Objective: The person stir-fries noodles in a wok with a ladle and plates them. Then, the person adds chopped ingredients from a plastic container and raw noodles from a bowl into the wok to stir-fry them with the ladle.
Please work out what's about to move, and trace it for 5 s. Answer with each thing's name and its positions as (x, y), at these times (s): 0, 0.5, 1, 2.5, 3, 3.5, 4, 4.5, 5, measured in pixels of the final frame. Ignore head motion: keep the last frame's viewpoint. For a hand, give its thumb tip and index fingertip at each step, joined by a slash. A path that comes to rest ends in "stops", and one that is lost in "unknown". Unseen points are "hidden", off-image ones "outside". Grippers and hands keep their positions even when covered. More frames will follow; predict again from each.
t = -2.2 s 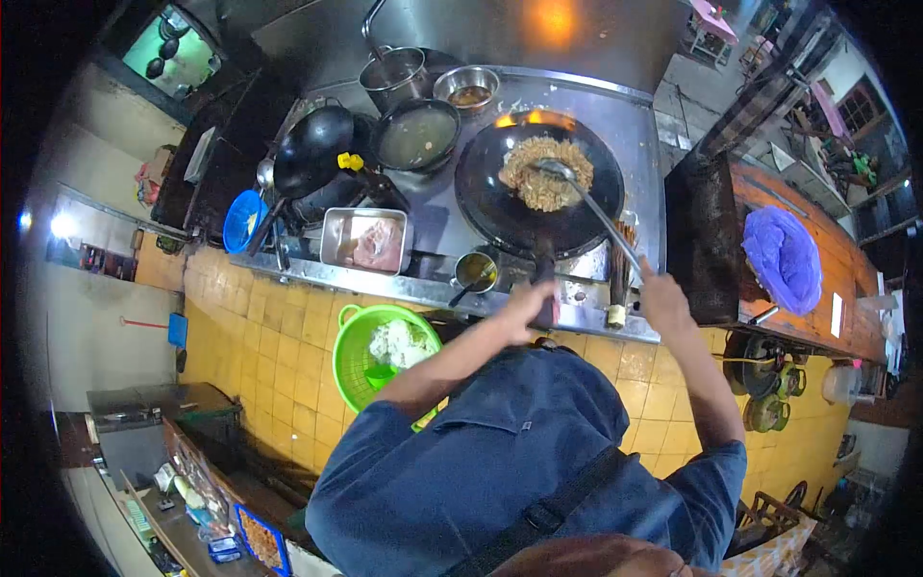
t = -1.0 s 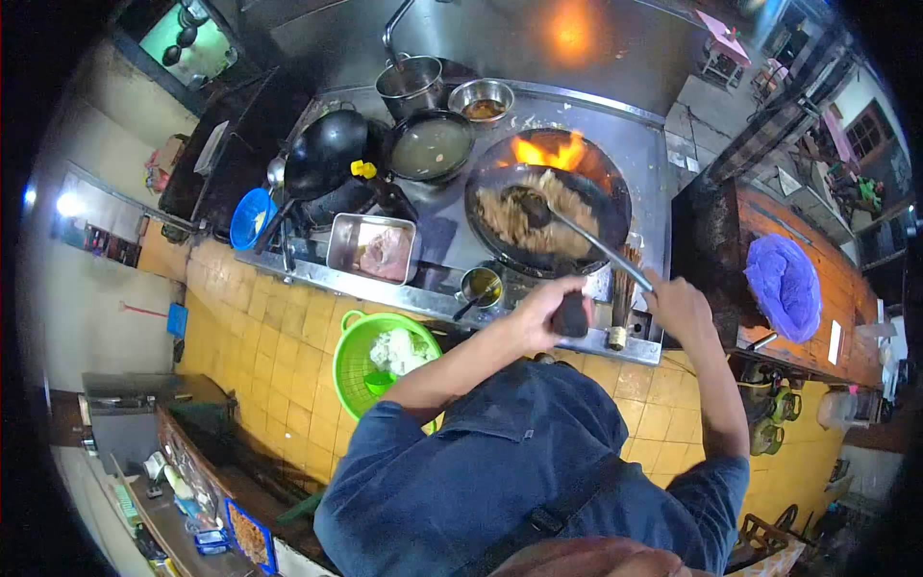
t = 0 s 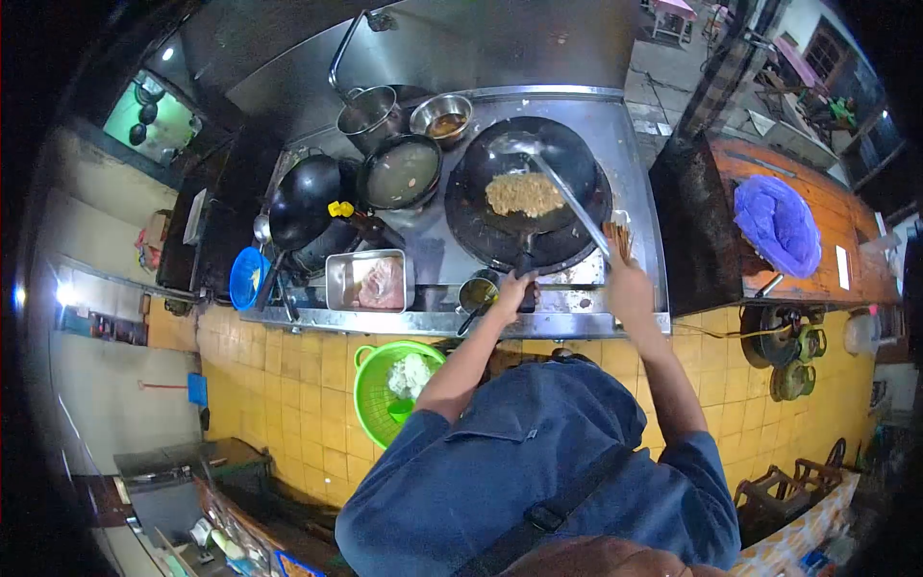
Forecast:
black wok with handle: (529, 176) (521, 171) (516, 201) (531, 192) (533, 172) (556, 191) (623, 279) (781, 439) (803, 523)
long metal ladle: (571, 201) (550, 220) (552, 252) (578, 240) (583, 201) (664, 299) (738, 509) (776, 505) (783, 538)
stir-fried noodles: (524, 195) (515, 185) (519, 206) (517, 194) (524, 185) (551, 198) (612, 295) (770, 444) (800, 520)
left hand: (536, 270)/(531, 272) (537, 268)/(537, 270) (539, 272)/(541, 281) (546, 270)/(548, 286) (546, 273)/(541, 274) (556, 264)/(551, 277) (572, 381)/(568, 383) (700, 487)/(700, 482) (765, 523)/(765, 520)
right hand: (616, 270)/(611, 240) (589, 283)/(590, 255) (621, 308)/(607, 278) (629, 292)/(621, 264) (622, 272)/(620, 241) (642, 388)/(661, 371) (677, 543)/(687, 541) (734, 542)/(740, 527) (761, 553)/(763, 544)

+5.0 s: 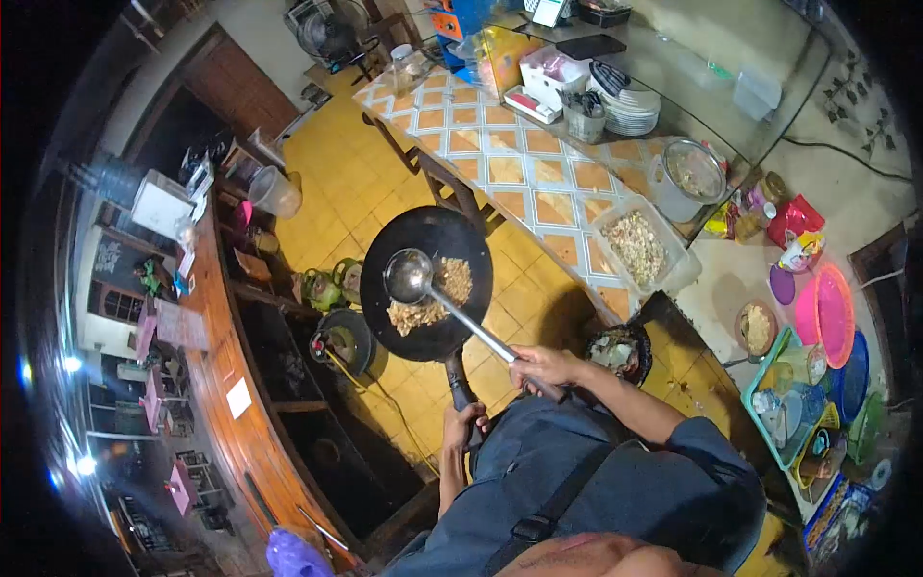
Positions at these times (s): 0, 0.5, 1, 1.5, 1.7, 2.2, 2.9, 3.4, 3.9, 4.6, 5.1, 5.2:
black wok with handle: (427, 283) (400, 221) (380, 220) (384, 214) (388, 221) (396, 232) (392, 247) (386, 240) (398, 217) (464, 155) (486, 136) (486, 135)
long metal ladle: (469, 323) (444, 243) (416, 220) (421, 215) (424, 226) (428, 243) (424, 254) (424, 248) (444, 228) (539, 197) (566, 179) (568, 169)
white round plate: hidden hidden hidden hidden (688, 84) (707, 147) (540, 190) (526, 174) stops
stir-fried noodles: (430, 299) (402, 227) (384, 215) (389, 210) (395, 217) (403, 238) (398, 251) (386, 247) (393, 224) (458, 175) (488, 155) (495, 155)
left hand: (478, 405)/(476, 408) (454, 314)/(452, 318) (454, 274)/(457, 277) (453, 272)/(451, 278) (454, 292)/(452, 297) (443, 315)/(440, 320) (444, 321)/(444, 326) (455, 310)/(454, 315) (458, 317)/(449, 317) (494, 261)/(486, 258) (507, 236)/(497, 232) (505, 235)/(494, 232)
right hand: (513, 367)/(501, 351) (640, 106)/(645, 107) (678, 115)/(684, 107) (687, 88)/(695, 86) (700, 104)/(708, 98) (723, 162)/(731, 175) (569, 191)/(570, 202) (459, 249)/(456, 258) (516, 243)/(500, 227) (599, 232)/(586, 210) (618, 217)/(609, 191) (614, 214)/(608, 188)

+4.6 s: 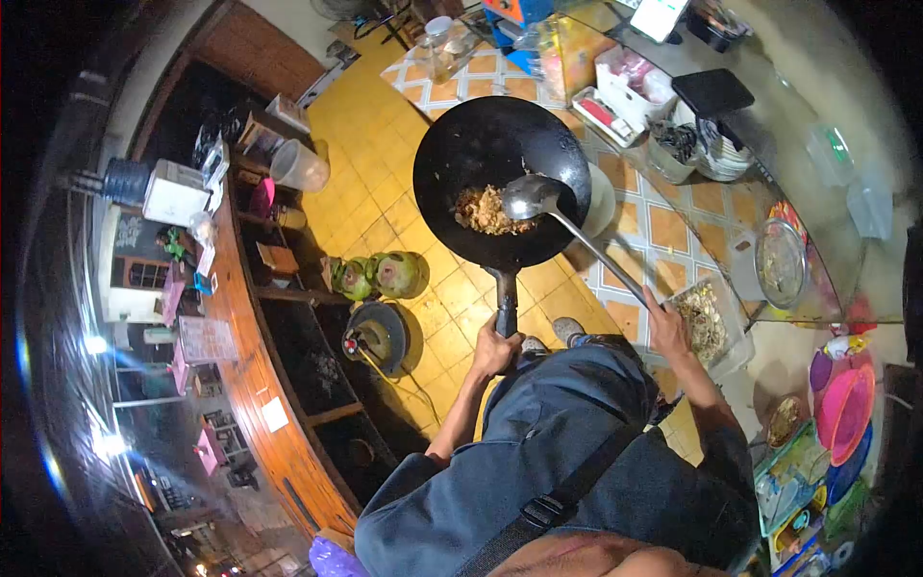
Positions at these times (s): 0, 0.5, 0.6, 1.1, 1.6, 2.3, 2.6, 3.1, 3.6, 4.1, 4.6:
black wok with handle: (502, 182) (530, 156) (532, 154) (529, 148) (539, 145) (533, 136) (536, 136) (529, 121) (513, 117) (504, 124) (502, 123)
long metal ladle: (591, 248) (631, 238) (636, 224) (643, 221) (641, 217) (640, 229) (639, 232) (635, 231) (626, 215) (622, 221) (604, 226)
stir-fried noodles: (490, 211) (526, 188) (535, 189) (543, 185) (558, 187) (566, 200) stops
left hand: (520, 333)/(512, 322) (540, 302)/(530, 290) (538, 299)/(527, 288) (538, 296)/(526, 285) (536, 294)/(524, 287) (535, 285)/(524, 275) (536, 286)/(524, 278) (526, 269)/(514, 257) (520, 268)/(507, 258) stops
right hand: (653, 309)/(645, 281) (680, 304)/(680, 270) (677, 299)/(679, 264) (685, 295)/(688, 266) (673, 294)/(677, 263) (682, 298)/(684, 266) (681, 298)/(682, 266) (675, 299)/(673, 267) (659, 286)/(663, 256) (675, 291)/(674, 259) (665, 284)/(659, 255)

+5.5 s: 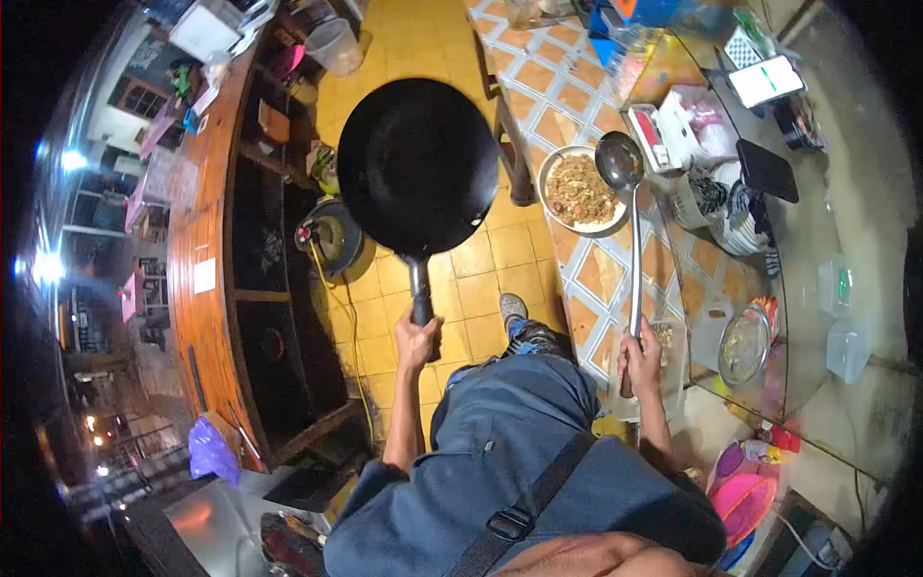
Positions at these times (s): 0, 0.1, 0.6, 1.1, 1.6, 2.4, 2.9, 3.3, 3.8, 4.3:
black wok with handle: (418, 167) (372, 216) (306, 494) outside outside (273, 549) (275, 533) hidden hidden hidden
long metal ladle: (635, 252) (615, 256) (328, 433) (327, 535) (294, 554) (282, 550) hidden hidden hidden hidden
left hand: (441, 316)/(431, 315) (413, 354)/(405, 354) (401, 519)/(400, 522) (390, 561)/(395, 564) (337, 568)/(340, 570) (305, 558)/(308, 560) (334, 524)/(337, 525) (355, 413)/(353, 409) (423, 215)/(426, 208) (380, 236)/(380, 236)
right hand: (626, 332)/(634, 311) (607, 336)/(615, 313) (404, 443)/(387, 430) (335, 509)/(329, 508) (304, 547)/(306, 543) (369, 492)/(373, 485) (436, 453)/(439, 439) (475, 384)/(483, 366) (525, 296)/(539, 288) (562, 200)/(570, 200)

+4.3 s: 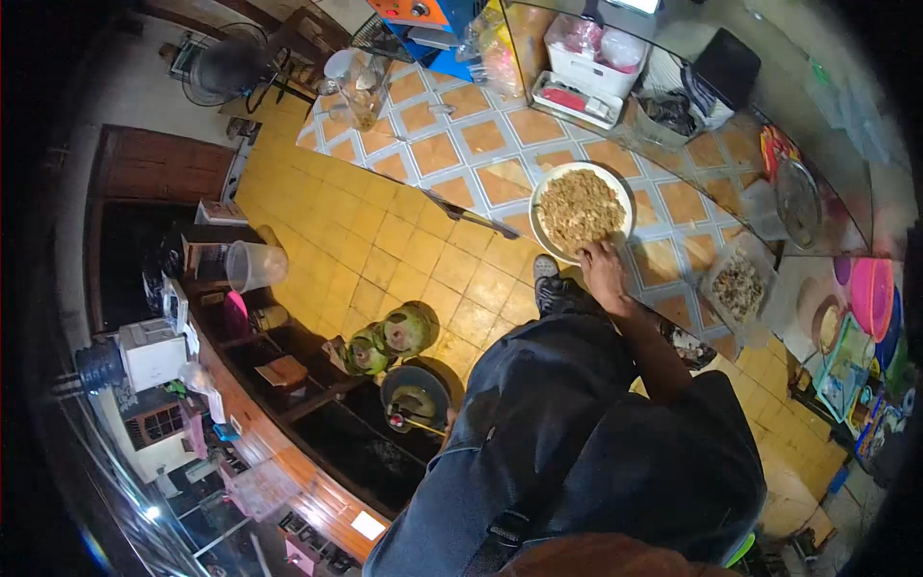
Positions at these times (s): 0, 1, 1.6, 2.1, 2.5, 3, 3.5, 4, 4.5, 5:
clear plastic container of chopped ingredients: (738, 286) (738, 286) (738, 286) (738, 286) (738, 286) (738, 286) (738, 286) (741, 284) (744, 374) (734, 524)
left hand: (470, 396)/(469, 396) (438, 315)/(439, 312) (429, 269)/(433, 268) (441, 304)/(444, 300) (438, 311)/(442, 310) (486, 294)/(488, 294) (565, 226)/(573, 231) (618, 272)/(617, 272) (736, 358)/(733, 338) (758, 518)/(764, 502)
right hand: (584, 253)/(588, 244) (591, 249)/(600, 245) (591, 245)/(598, 247) (591, 233)/(598, 230) (453, 435)/(463, 420) (644, 550)/(638, 540) (763, 346)/(765, 349) (763, 334)/(759, 335) (747, 439)/(746, 430) (706, 557)/(710, 547)

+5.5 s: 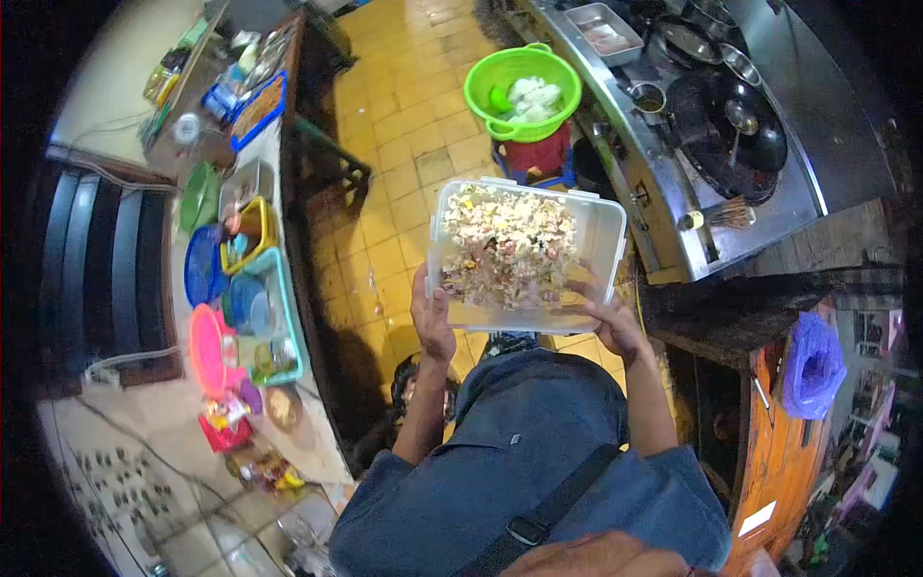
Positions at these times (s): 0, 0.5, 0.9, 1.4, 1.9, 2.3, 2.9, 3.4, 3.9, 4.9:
clear plastic container of chopped ingredients: (525, 257) (602, 112) (606, 69) (584, 57) (570, 75) (566, 91) (534, 99) (571, 7) outside (526, 46)
left hand: (441, 282)/(434, 256) (540, 90)/(529, 84) (559, 47)/(544, 50) (543, 43)/(526, 50) (547, 82)/(527, 91) (573, 103)/(560, 122) (549, 121)/(532, 139) outside/(527, 14) outside (516, 71)/(513, 91)
right hand: (587, 301)/(584, 261) (643, 108)/(644, 97) (634, 64)/(632, 56) (610, 37)/(604, 28) (598, 41)/(585, 40) (563, 50)/(550, 52) (543, 55)/(531, 56) outside outside (515, 20)/(500, 24)

